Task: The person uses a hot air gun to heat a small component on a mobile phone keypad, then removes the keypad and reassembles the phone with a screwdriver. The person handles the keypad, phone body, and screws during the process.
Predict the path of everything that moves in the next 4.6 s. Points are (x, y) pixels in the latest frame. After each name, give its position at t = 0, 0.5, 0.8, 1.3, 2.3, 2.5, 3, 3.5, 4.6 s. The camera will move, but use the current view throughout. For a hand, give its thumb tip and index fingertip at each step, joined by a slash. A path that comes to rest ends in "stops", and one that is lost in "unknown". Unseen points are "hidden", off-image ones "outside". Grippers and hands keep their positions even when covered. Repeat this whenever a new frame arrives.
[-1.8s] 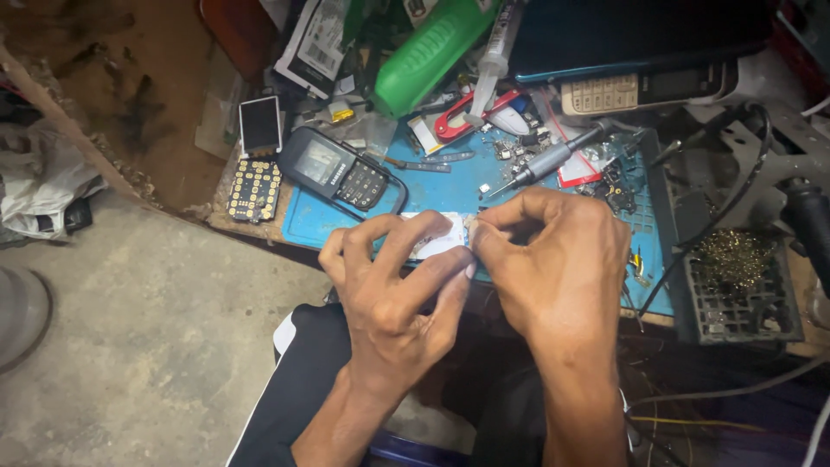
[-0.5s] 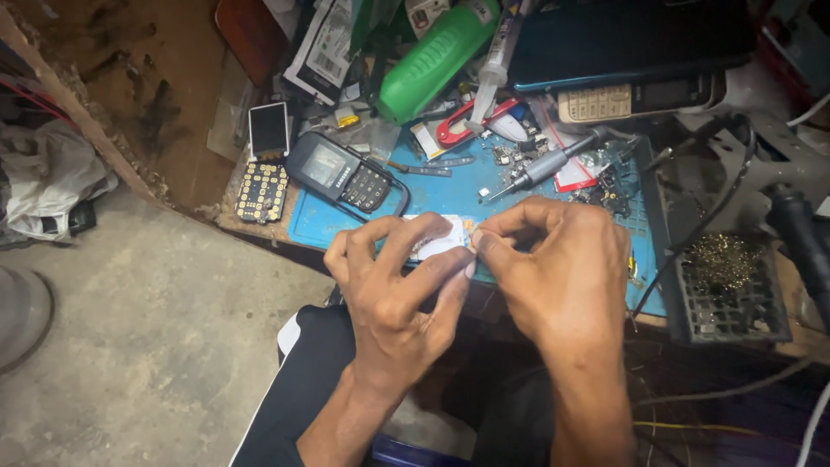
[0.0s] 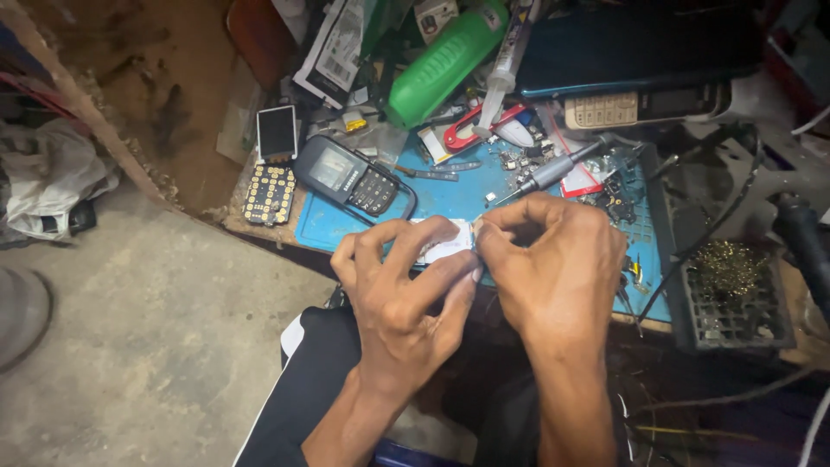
blue phone circuit board with screen: (454, 241) (454, 241) (454, 241) (454, 241) (465, 240) (466, 240) (474, 242) stops
small grey scrap of tape: (477, 227) (535, 206) (548, 206) (550, 209) (496, 239) (494, 240) (532, 218) (520, 234) (546, 234)
left hand: (469, 279)/(470, 259) (476, 279)/(473, 262) (477, 275)/(462, 239) (413, 249)/(404, 215) (438, 266)/(399, 180) (444, 258)/(399, 175) (469, 261)/(422, 157) (485, 263)/(468, 156) (481, 267)/(444, 168)
right hand: (488, 225)/(495, 217) (542, 216)/(553, 208) (555, 218)/(563, 211) (554, 218)/(565, 208) (511, 235)/(521, 233) (509, 234)/(517, 236) (545, 221)/(556, 213) (492, 238)/(500, 212) (525, 231)/(532, 212)

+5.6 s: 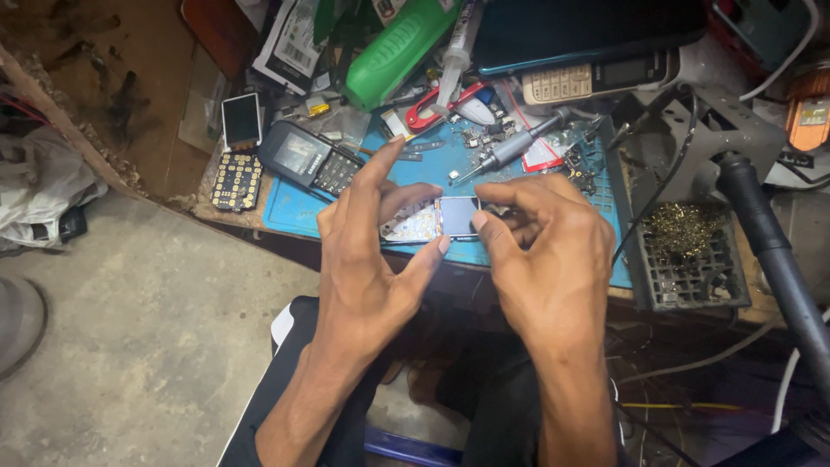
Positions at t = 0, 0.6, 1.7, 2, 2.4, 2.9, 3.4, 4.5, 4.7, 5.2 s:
black Samsung phone front housing: (315, 162) (315, 162) (315, 162) (315, 162) (315, 162) (315, 162) (315, 162) (493, 119) (491, 116) (539, 81)
black rubber keypad with yellowish back: (336, 173) (336, 173) (336, 173) (336, 173) (336, 173) (336, 173) (336, 173) (341, 165) (342, 165) (461, 106)
left hand: (445, 246)/(391, 140) (441, 249)/(392, 143) (435, 225)/(424, 214) (407, 221)/(397, 189) (335, 216)/(323, 187) (321, 213)/(312, 181) (358, 212)/(352, 199) (356, 192)/(306, 152) (357, 195)/(309, 157) (446, 117)/(424, 71)
right hand: (479, 218)/(485, 186) (497, 198)/(496, 168) (460, 235)/(468, 215) (468, 236)/(456, 213) (524, 202)/(535, 136) (500, 202)/(500, 175) (498, 197)/(493, 173) (540, 177)/(543, 126) (535, 180)/(536, 125) (572, 165)/(553, 137)

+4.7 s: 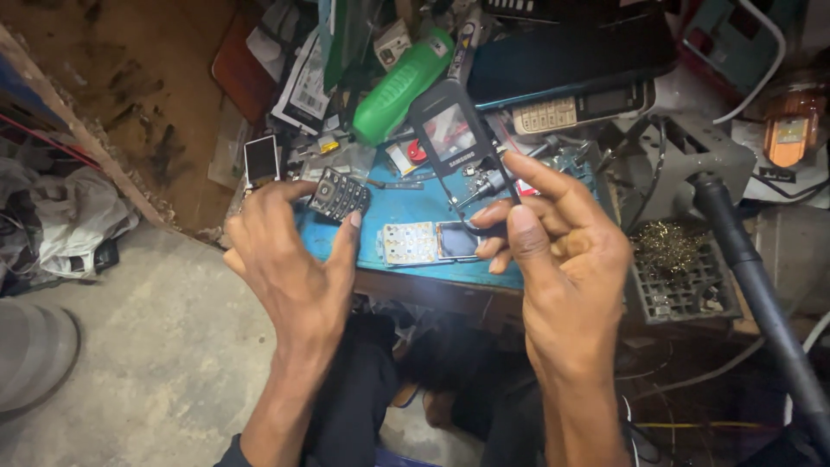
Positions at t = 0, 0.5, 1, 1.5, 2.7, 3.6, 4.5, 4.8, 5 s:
black Samsung phone front housing: (464, 153) (504, 126) (496, 128) (442, 133) (436, 156) (465, 166) (461, 170) (454, 176) (454, 180)
black rubber keypad with yellowish back: (338, 196) (437, 148) (499, 170) (469, 143) (485, 189) (486, 197) (491, 197) (488, 198) (487, 203)
left hand: (355, 221)/(311, 189) (429, 153)/(409, 114) (463, 154)/(464, 131) (469, 180)/(413, 83) (392, 146)/(456, 97) (419, 148)/(485, 102) (479, 159)/(485, 130) (479, 161)/(484, 142) (476, 162)/(481, 143)
right hand: (507, 207)/(509, 158) (540, 193)/(526, 168) (534, 186)/(530, 163) (474, 200)/(496, 167) (509, 199)/(527, 180) (510, 201)/(521, 186) (508, 197)/(513, 178) (504, 202)/(513, 179) (503, 204)/(512, 182)

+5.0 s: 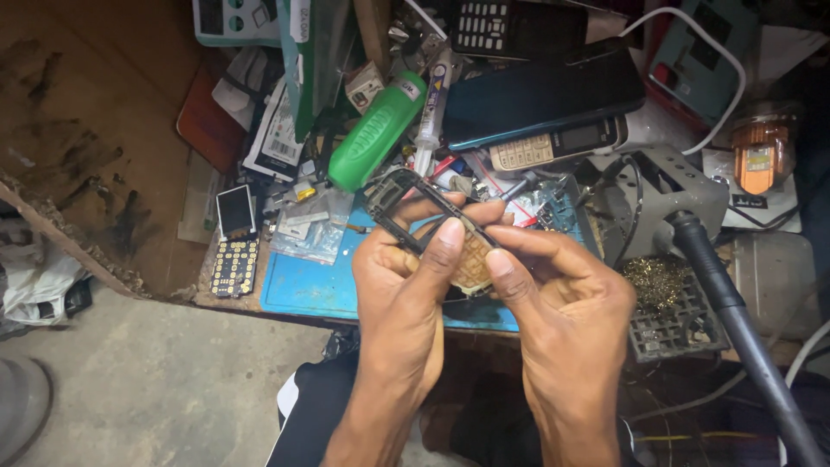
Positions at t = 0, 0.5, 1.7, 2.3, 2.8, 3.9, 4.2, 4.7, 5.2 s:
blue phone circuit board with screen: (419, 287) (419, 287) (419, 287) (419, 287) (419, 287) (410, 308) (424, 307) (427, 315) (403, 316)
black Samsung phone front housing: (434, 231) (430, 239) (455, 224) (527, 216) (526, 212) (488, 244) (489, 241) (473, 249) (423, 289)
black rubber keypad with yellowish back: (469, 261) (471, 263) (471, 261) (516, 261) (514, 252) (487, 280) (487, 278) (476, 284) (439, 319)
left hand: (454, 224)/(459, 198) (468, 229)/(451, 208) (451, 224)/(440, 201) (393, 198)/(404, 168) (380, 266)/(373, 236) (417, 364)/(329, 302) (396, 351)/(368, 319) (414, 361)/(416, 340) (412, 359)/(408, 337)
right hand: (486, 259)/(494, 233) (493, 260)/(502, 231) (502, 246)/(489, 245) (540, 242)/(545, 229) (541, 243)/(538, 227) (509, 262)/(503, 250) (508, 263)/(505, 249) (496, 269)/(495, 248) (451, 300)/(454, 284)

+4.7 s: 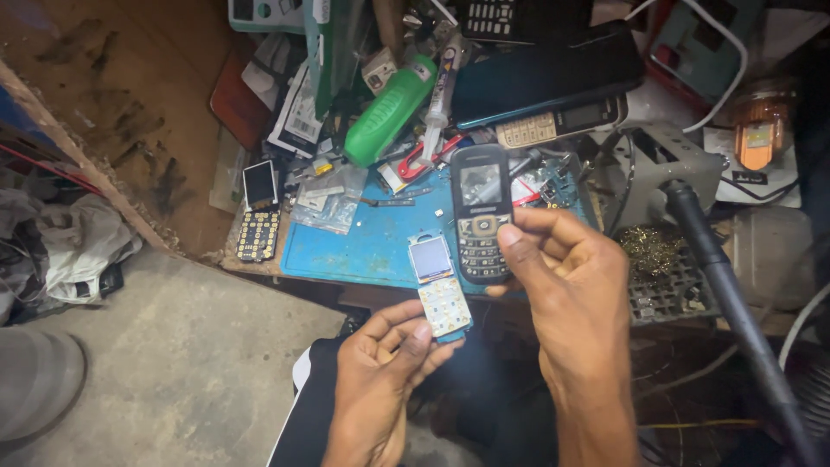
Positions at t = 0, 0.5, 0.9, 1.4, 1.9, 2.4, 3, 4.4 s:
blue phone circuit board with screen: (438, 285) (416, 285) hidden hidden hidden hidden hidden (447, 202)
black Samsung phone front housing: (482, 214) (435, 255) (424, 268) (421, 270) (419, 275) (418, 276) (450, 228) (447, 211)
black rubber keypad with yellowish back: (485, 246) (449, 283) (440, 291) (438, 292) (436, 297) (435, 301) (464, 261) hidden
left hand: (425, 325)/(427, 309) (423, 323)/(420, 305) (428, 319)/(424, 303) (427, 319)/(422, 303) (413, 312)/(419, 302) (423, 311)/(422, 298) (430, 251)/(439, 246) (369, 175)/(401, 166)
right hand: (503, 231)/(503, 215) (461, 264)/(464, 252) (454, 268)/(453, 258) (451, 267)/(458, 259) (443, 270)/(449, 253) (432, 283)/(448, 255) (478, 239)/(477, 214) (471, 233)/(489, 206)

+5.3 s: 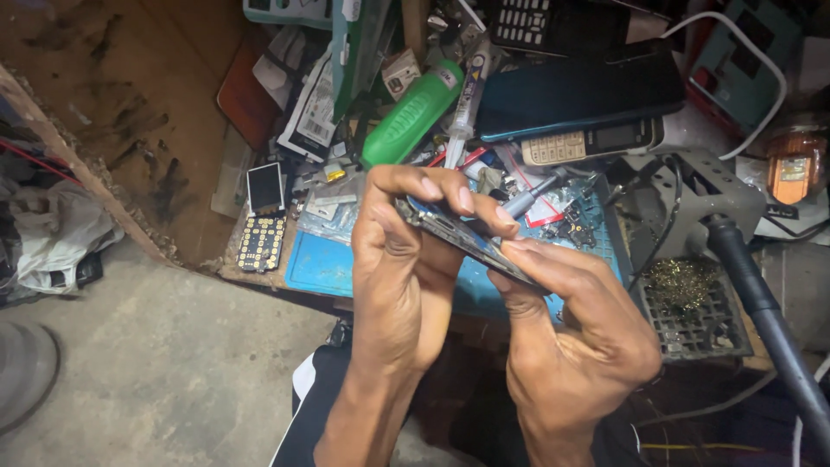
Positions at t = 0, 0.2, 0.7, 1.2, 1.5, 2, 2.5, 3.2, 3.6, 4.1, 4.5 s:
blue phone circuit board with screen: (469, 236) (470, 237) (481, 239) hidden hidden hidden hidden hidden (431, 226) (408, 235) (424, 235)
black Samsung phone front housing: (469, 246) (469, 251) (481, 249) (459, 246) (505, 234) (477, 222) (478, 225) (446, 225) (423, 239) (404, 240) (421, 237)
black rubber keypad with yellowish back: hidden hidden hidden hidden (533, 253) (509, 248) (509, 249) (474, 250) hidden hidden hidden
left hand: (383, 219)/(432, 210) (387, 227)/(429, 228) (383, 251)/(440, 196) (396, 221)/(420, 210) (420, 222)/(449, 165) (430, 196)/(428, 174) (427, 193)/(438, 181) (375, 190)/(405, 185) (319, 198)/(412, 129) (316, 187)/(387, 132) (355, 187)/(420, 138)
right hand: (491, 265)/(514, 243) (497, 263)/(519, 245) (505, 265)/(525, 245) (472, 279)/(499, 241) (552, 253)/(564, 237) (549, 251)/(531, 216) (540, 247)/(524, 245) (491, 267)/(499, 238) (466, 272)/(479, 249) (510, 251)/(501, 226) (476, 276)/(471, 253)

